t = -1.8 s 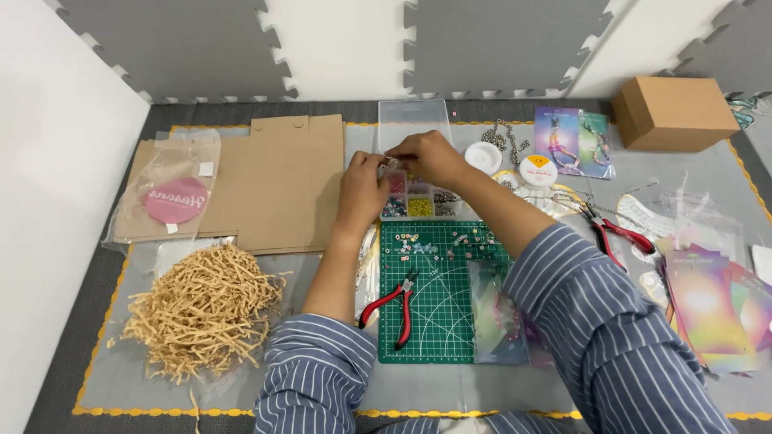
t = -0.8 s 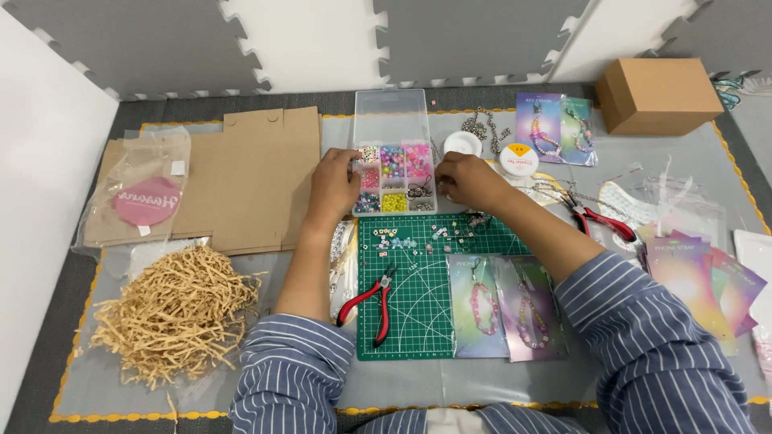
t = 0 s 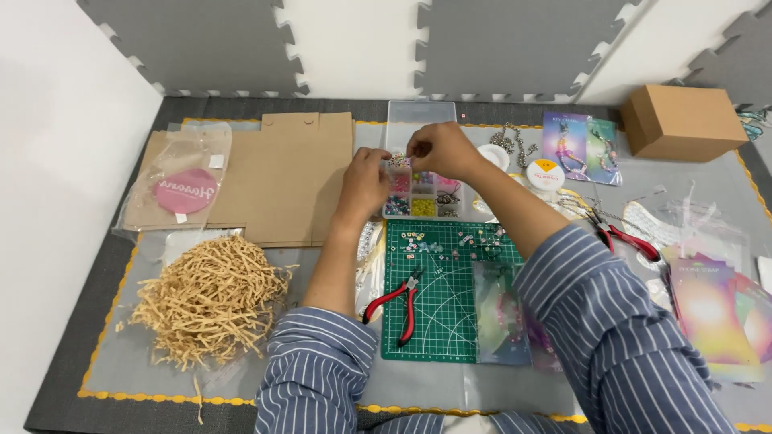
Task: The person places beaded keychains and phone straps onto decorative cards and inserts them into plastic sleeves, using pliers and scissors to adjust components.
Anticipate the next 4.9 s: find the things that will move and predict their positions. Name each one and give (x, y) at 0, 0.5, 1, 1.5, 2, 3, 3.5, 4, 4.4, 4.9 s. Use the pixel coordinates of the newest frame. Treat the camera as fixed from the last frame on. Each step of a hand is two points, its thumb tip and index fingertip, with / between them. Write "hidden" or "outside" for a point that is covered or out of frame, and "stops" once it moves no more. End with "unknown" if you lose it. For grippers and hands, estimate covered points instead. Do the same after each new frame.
left hand: (383, 175)/(389, 156) (386, 177)/(390, 161) (439, 237)/(449, 223) (459, 255)/(476, 247) (456, 249)/(476, 239) (414, 176)/(419, 169) (393, 156)/(398, 151) (395, 164)/(403, 154) (445, 235)/(455, 228) (459, 255)/(462, 247)
right hand: (411, 166)/(408, 155) (406, 152)/(402, 147) (525, 235)/(517, 225) (572, 221)/(568, 210) (541, 223)/(530, 222) (469, 188)/(463, 169) (407, 153)/(400, 142) (455, 192)/(446, 183) (525, 233)/(519, 226) (509, 236)/(506, 231)

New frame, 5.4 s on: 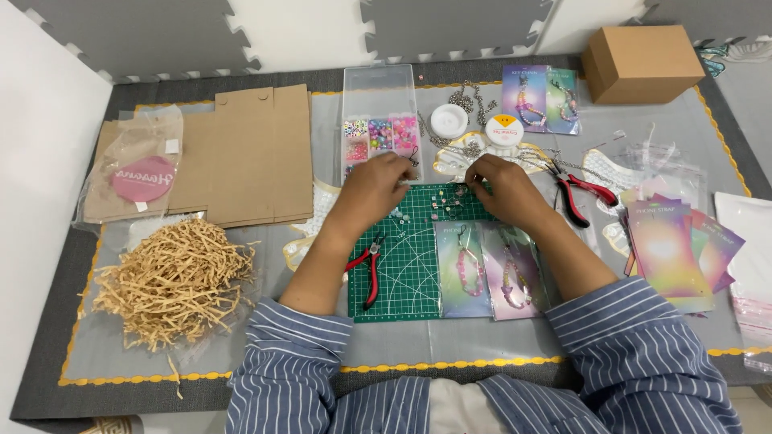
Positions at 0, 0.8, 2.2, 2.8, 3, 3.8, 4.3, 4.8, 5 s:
left hand: (405, 190)/(409, 180) (380, 143)/(387, 135) (328, 179)/(328, 162) (318, 175)/(316, 150) (315, 175)/(311, 149) (323, 177)/(317, 152) stops
right hand: (473, 186)/(470, 183) (450, 172)/(448, 165) (439, 205)/(440, 206) (417, 134)/(411, 123) (410, 177)/(404, 170) (404, 222)/(400, 218) (415, 145)/(413, 138) (396, 158)/(391, 153) (390, 220)/(382, 210)

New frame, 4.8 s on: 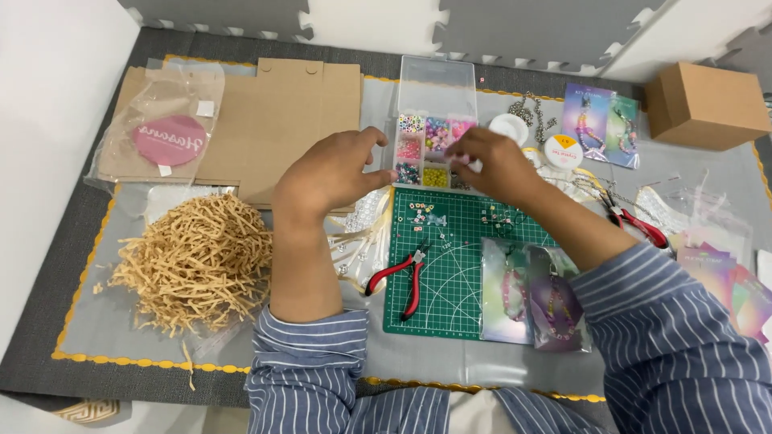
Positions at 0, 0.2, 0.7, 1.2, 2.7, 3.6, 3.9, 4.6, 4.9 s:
left hand: (388, 177)/(380, 146) (391, 176)/(378, 148) (393, 177)/(380, 147) (391, 176)/(381, 146) (375, 247)/(381, 240) (419, 293)/(391, 254) (428, 317)/(403, 260) (446, 304)/(436, 259) (496, 305)/(499, 251)
right hand: (454, 165)/(449, 158) (437, 229)/(430, 217) (450, 159)/(447, 153) (433, 140)/(431, 132) (458, 257)/(462, 254) (507, 215)/(512, 212) (468, 178)/(472, 174) (560, 267)/(556, 239) (554, 279)/(556, 239)

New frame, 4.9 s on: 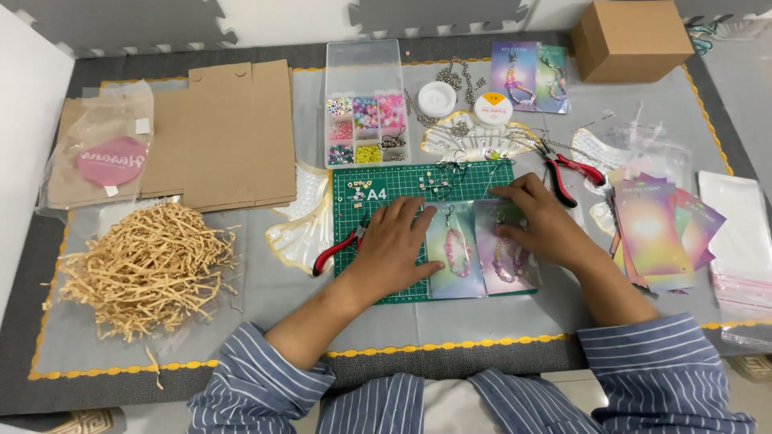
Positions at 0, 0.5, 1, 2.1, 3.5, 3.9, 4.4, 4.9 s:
green-blue packaged card with pink beaded strap: (455, 250) (453, 252) (401, 243) (393, 251) (417, 245) (419, 248) (417, 248) (422, 244)
pink-purple packaged card with beaded strap: (505, 245) (516, 234) (497, 248) (493, 242) (497, 250) (491, 249) (470, 249) (466, 248)
left hand: (437, 264)/(432, 211) (428, 236)/(443, 205) (370, 231)/(373, 210) (360, 234)/(365, 215) (394, 228)/(397, 193) (418, 285)/(413, 228) (416, 293)/(414, 232) (418, 291)/(422, 233)
right hand: (498, 232)/(494, 192) (533, 207)/(529, 179) (500, 217)/(500, 193) (426, 252)/(408, 237) (463, 204)/(449, 189) (490, 241)/(482, 202) (478, 275)/(466, 210) (472, 248)/(470, 205)

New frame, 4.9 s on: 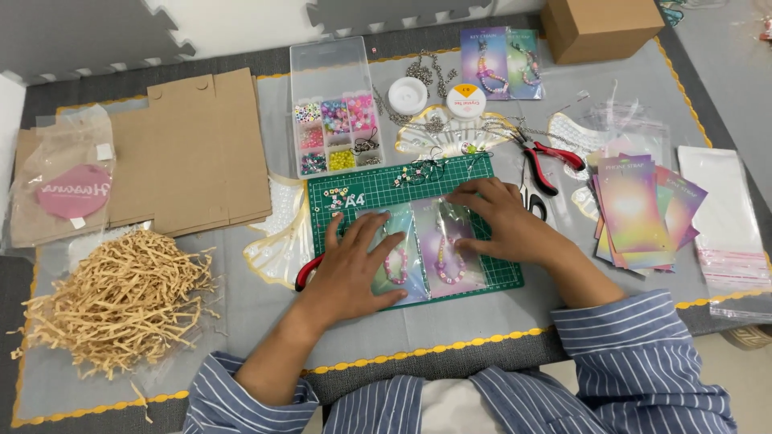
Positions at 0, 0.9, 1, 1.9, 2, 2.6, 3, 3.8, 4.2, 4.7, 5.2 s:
green-blue packaged card with pink beaded strap: (396, 254) (377, 270) stops
purple-blue packaged card with beaded keychain: (485, 64) (485, 64) (485, 64) (528, 52) (507, 85) (401, 211) (358, 234) (341, 229) (337, 228) (345, 234) (360, 242)
green packaged card with beaded keychain: (525, 64) (525, 64) (522, 58) (573, 49) (553, 77) (502, 190) (499, 222) (499, 221) (489, 226) (478, 227) (482, 229)
left hand: (403, 295)/(402, 236) (422, 302)/(431, 271) (417, 295)/(424, 264) (392, 274)/(386, 229) (394, 270)/(385, 228) (393, 237)/(375, 192) (342, 259)/(329, 216) (328, 253)/(312, 213) (326, 252)/(308, 212) (331, 260)/(314, 218) (346, 266)/(332, 225)
right hand: (454, 246)/(449, 202) (522, 81)/(529, 76) (506, 77)/(534, 69) (546, 69)/(561, 64) (529, 108)/(544, 98) (515, 209)/(515, 190) (512, 244)/(525, 208) (521, 239)/(536, 206) (504, 250)/(521, 218) (503, 251)/(515, 226) (502, 260)/(524, 211)

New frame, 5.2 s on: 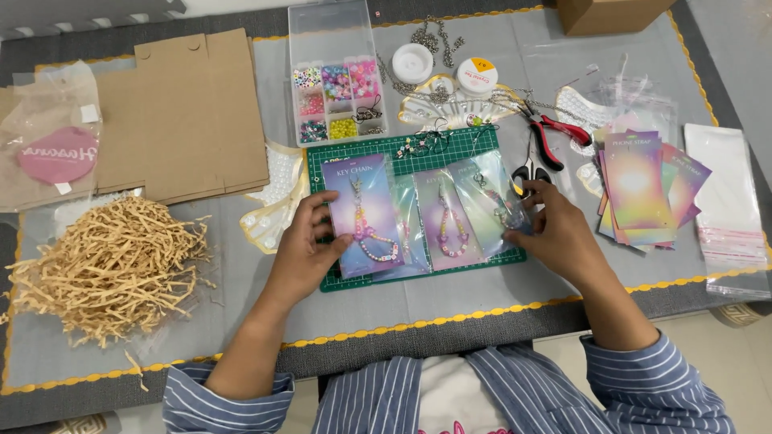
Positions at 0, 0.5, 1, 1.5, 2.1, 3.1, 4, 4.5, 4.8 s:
green-blue packaged card with pink beaded strap: (408, 229) (408, 229) (408, 229) (403, 240) (405, 240) (489, 14) hidden hidden hidden
purple-blue packaged card with beaded keychain: (363, 216) (415, 223) (431, 225) (433, 223) (433, 226) (505, 13) (490, 30) (485, 33) (494, 29)
green packaged card with beaded keychain: (490, 204) (486, 208) (489, 215) (490, 214) (489, 214) (571, 3) (525, 27) (525, 31) (543, 26)
left hand: (349, 239)/(335, 197) (401, 249)/(390, 201) (413, 233)/(402, 188) (409, 208)/(400, 177) (418, 197)/(417, 173) outside outside (475, 36)/(480, 22) (475, 36)/(479, 17)
right hand: (506, 236)/(531, 188) (511, 235)/(521, 205) (519, 240)/(523, 203) (517, 238)/(523, 200) (514, 237)/(522, 197) (587, 43)/(607, 5) (547, 53)/(547, 34) (549, 54)/(537, 36) (549, 54)/(542, 39)

